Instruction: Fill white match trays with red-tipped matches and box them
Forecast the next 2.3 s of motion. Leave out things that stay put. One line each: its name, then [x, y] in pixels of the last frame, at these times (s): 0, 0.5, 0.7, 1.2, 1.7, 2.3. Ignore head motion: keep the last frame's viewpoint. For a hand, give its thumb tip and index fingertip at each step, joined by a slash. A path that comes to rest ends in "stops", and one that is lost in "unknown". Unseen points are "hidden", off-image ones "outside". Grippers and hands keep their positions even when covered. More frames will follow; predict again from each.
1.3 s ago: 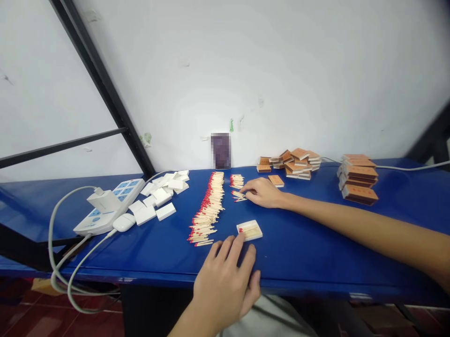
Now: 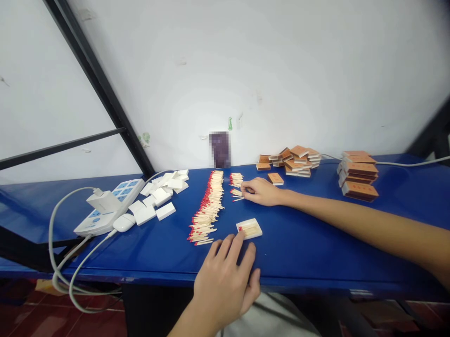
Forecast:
right hand: [244, 194]/[247, 196] [239, 198]/[239, 192] [240, 198]/[239, 195] [243, 191]/[238, 185] [242, 191]/[237, 190] [242, 199]/[231, 190]

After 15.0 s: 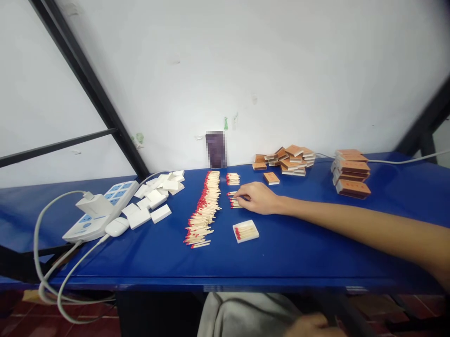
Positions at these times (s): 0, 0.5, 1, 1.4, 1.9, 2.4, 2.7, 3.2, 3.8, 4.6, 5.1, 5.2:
right hand: [238, 199]/[235, 202] [240, 198]/[239, 203] [237, 203]/[230, 196] [236, 204]/[229, 196] [235, 201]/[229, 196] [234, 202]/[233, 202] [235, 200]/[233, 201] [235, 201]/[233, 202] [236, 199]/[232, 200] [235, 209]/[238, 203] stops

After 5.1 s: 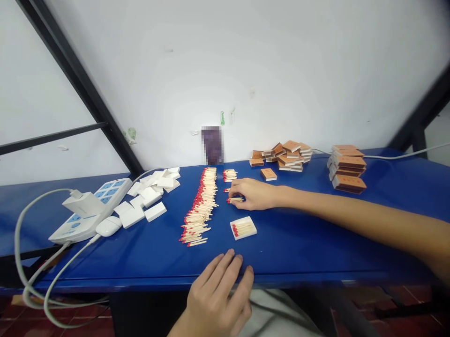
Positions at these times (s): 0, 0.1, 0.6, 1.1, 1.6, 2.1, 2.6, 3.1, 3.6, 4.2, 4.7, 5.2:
bunch of red-tipped matches: [236, 200] [236, 199] [241, 200] [243, 200] [243, 199] [244, 199] [240, 193] [238, 214] [241, 226] stops
right hand: [234, 204]/[232, 203] [234, 204]/[233, 204] [242, 203]/[245, 205] [248, 206]/[250, 204] [248, 207]/[252, 206] [248, 205]/[250, 206] [242, 203]/[240, 202] [244, 223]/[241, 224] [245, 235]/[246, 236] [245, 232]/[241, 232] [259, 240]/[241, 237] [249, 213]/[245, 212]

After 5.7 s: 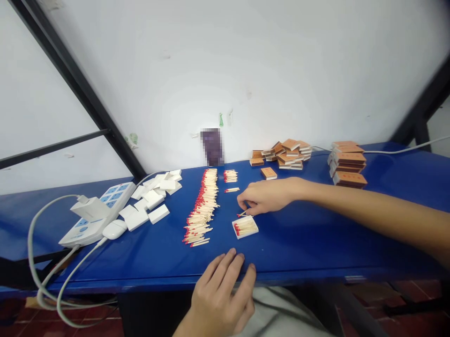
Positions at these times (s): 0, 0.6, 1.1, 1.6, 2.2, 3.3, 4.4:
single red-tipped match: [243, 213] [246, 211] [244, 206] [243, 217] [243, 223] hidden hidden
right hand: [250, 215]/[248, 214] [256, 210]/[256, 213] [254, 210]/[255, 211] [247, 222]/[245, 220] [242, 223]/[241, 226] [242, 232]/[239, 232] [242, 232]/[237, 231]

